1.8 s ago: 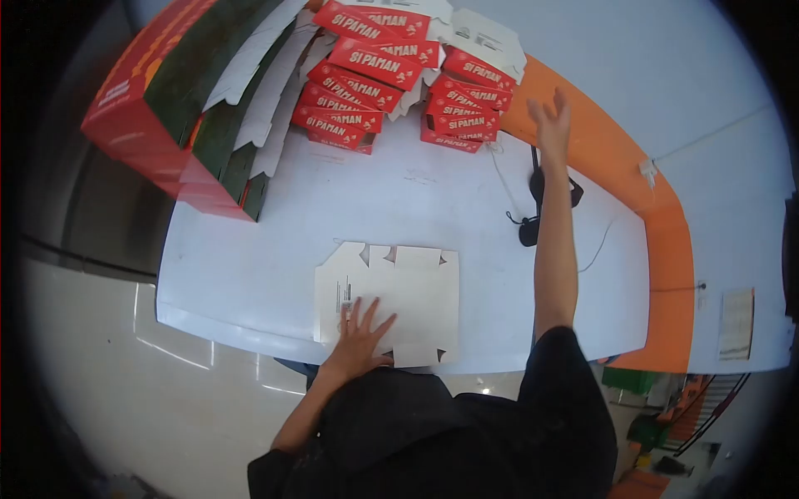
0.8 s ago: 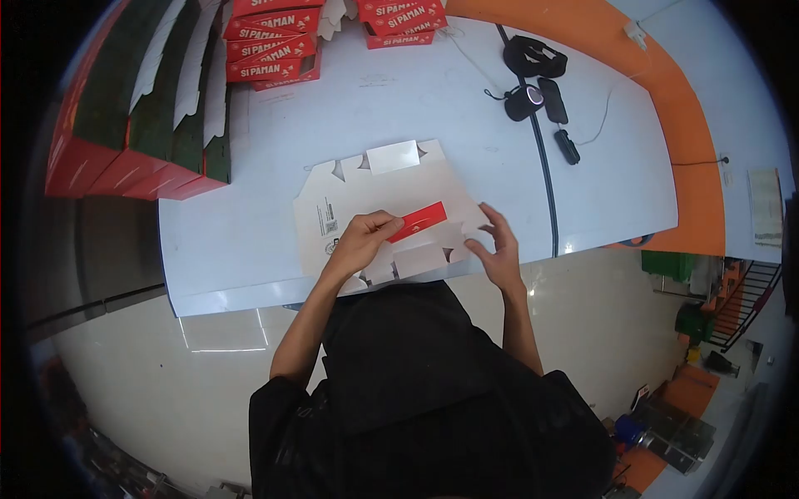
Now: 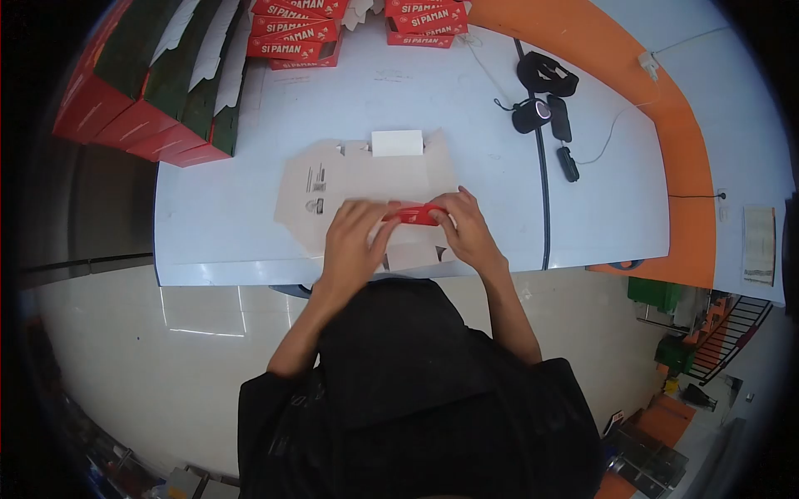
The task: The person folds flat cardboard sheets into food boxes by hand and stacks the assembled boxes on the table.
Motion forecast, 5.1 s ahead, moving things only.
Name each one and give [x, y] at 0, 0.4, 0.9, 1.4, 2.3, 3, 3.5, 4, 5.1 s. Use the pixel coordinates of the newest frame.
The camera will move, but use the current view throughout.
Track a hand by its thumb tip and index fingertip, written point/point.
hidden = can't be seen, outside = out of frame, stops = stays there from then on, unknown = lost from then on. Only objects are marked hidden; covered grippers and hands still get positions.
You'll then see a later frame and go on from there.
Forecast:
red and white cardboard food box: [372, 200] [370, 197] [419, 192] [475, 166] [427, 184] [427, 190] [461, 170] [481, 126] outside
red and white cardboard food box: hidden [369, 226] [369, 226] [369, 226] [369, 226] [369, 226] [369, 226] [369, 226] [418, 185]
left hand: [392, 220]/[393, 215] [355, 224]/[340, 192] [412, 202]/[408, 183] [494, 262]/[512, 214] [440, 236]/[442, 205] [418, 218]/[411, 217] [448, 222]/[443, 218] [508, 195]/[508, 167] [431, 240]/[429, 237]
right hand: [436, 214]/[430, 204] [436, 226]/[432, 219] [455, 220]/[446, 207] [473, 216]/[468, 192] [437, 228]/[426, 224] [503, 191]/[504, 166] [477, 195]/[475, 183] [468, 206]/[496, 147] [491, 221]/[483, 189]

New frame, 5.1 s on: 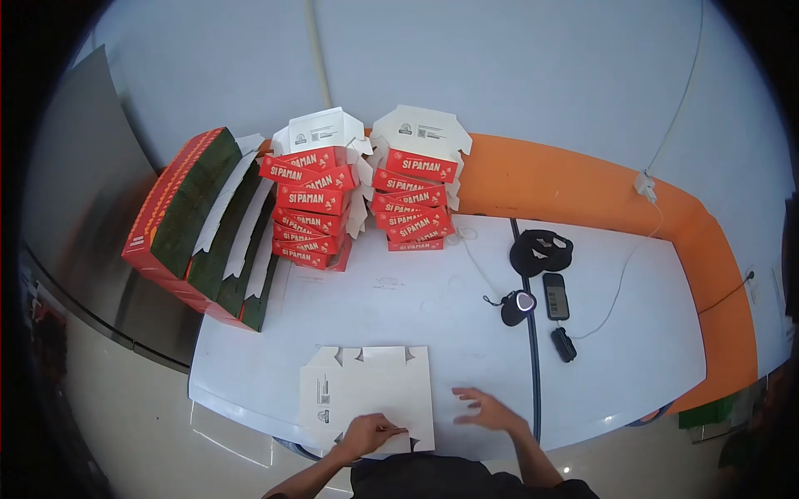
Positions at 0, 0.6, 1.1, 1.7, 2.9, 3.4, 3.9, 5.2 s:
red and white cardboard food box: [368, 397] [366, 392] [364, 391] [368, 390] [366, 390] [410, 360] [434, 385] [398, 397]
left hand: [396, 434]/[397, 430] [377, 409]/[378, 403] [350, 403]/[354, 403] [377, 409]/[381, 407] [361, 404]/[354, 389] [395, 443]/[389, 421] [378, 412]/[368, 388] [369, 422]/[367, 418]
right hand: [455, 421]/[454, 391] [407, 412]/[406, 405] [427, 407]/[417, 390] [415, 393]/[416, 386] [393, 413]/[389, 404] [396, 419]/[392, 405] [388, 448]/[368, 400] [430, 405]/[432, 384]

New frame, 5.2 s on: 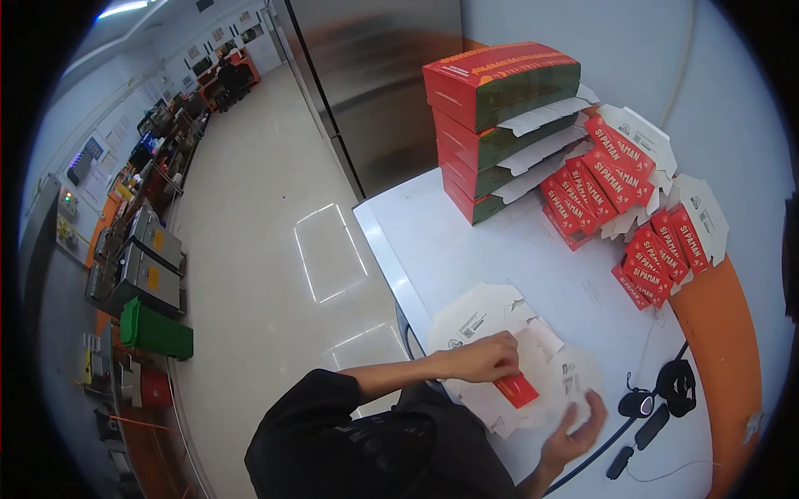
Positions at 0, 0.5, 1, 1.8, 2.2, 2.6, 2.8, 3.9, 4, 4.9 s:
red and white cardboard food box: [537, 377] [541, 372] [542, 362] [699, 198] hidden hidden hidden [695, 223] stops
red and white cardboard food box: [481, 327] [481, 327] [481, 327] [481, 327] [500, 354] [511, 355] [512, 355] [511, 355] [509, 352] [514, 336]
left hand: [514, 374]/[513, 370] [516, 379]/[513, 378] [536, 387]/[541, 386] [470, 412]/[510, 398] [480, 390]/[485, 391] [526, 370]/[521, 376] [526, 369]/[522, 374] [509, 394]/[506, 396] [494, 377]/[490, 378] [505, 351]/[506, 339]
right hand: [569, 407]/[590, 394] [546, 391]/[554, 379] [514, 405]/[556, 377] [716, 239]/[741, 237] [564, 400]/[586, 369] [536, 403]/[548, 393] [542, 390]/[548, 381] [512, 406]/[521, 387] [519, 406]/[527, 391] [520, 405]/[529, 381]

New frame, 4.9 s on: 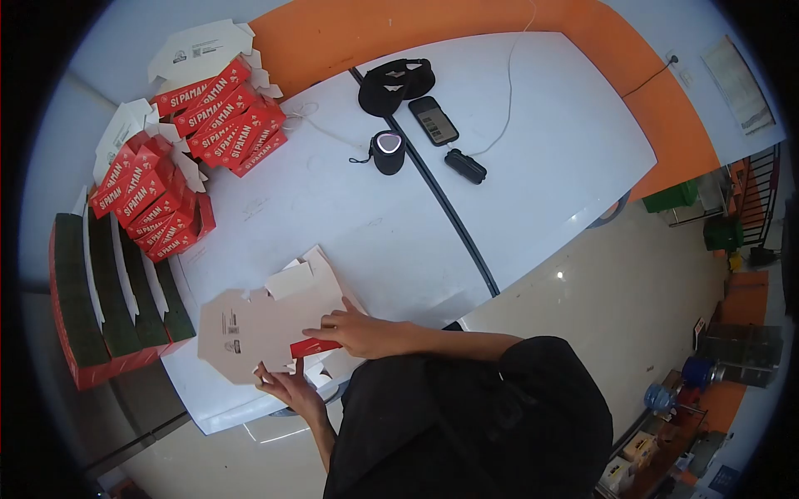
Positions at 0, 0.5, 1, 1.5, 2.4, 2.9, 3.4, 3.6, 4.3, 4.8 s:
red and white cardboard food box: [277, 324] [303, 299] [98, 434] [210, 429] [222, 460] [199, 455] [179, 446] [179, 443] [175, 410] [154, 411]
left hand: [269, 370]/[262, 362] [307, 336]/[300, 322] [356, 385]/[316, 380] [307, 347]/[294, 327] [323, 396]/[291, 345] [306, 350]/[296, 348] [275, 354]/[271, 364] [274, 356]/[278, 370] [290, 354]/[287, 358] [296, 342]/[288, 344]
right hand: [336, 341]/[308, 333] [330, 332]/[326, 327] [327, 352]/[314, 333] [329, 350]/[288, 338] [339, 331]/[332, 326] [327, 343]/[321, 337] [333, 314]/[324, 302] [306, 334]/[288, 313] [302, 320]/[295, 304] [308, 343]/[289, 328]

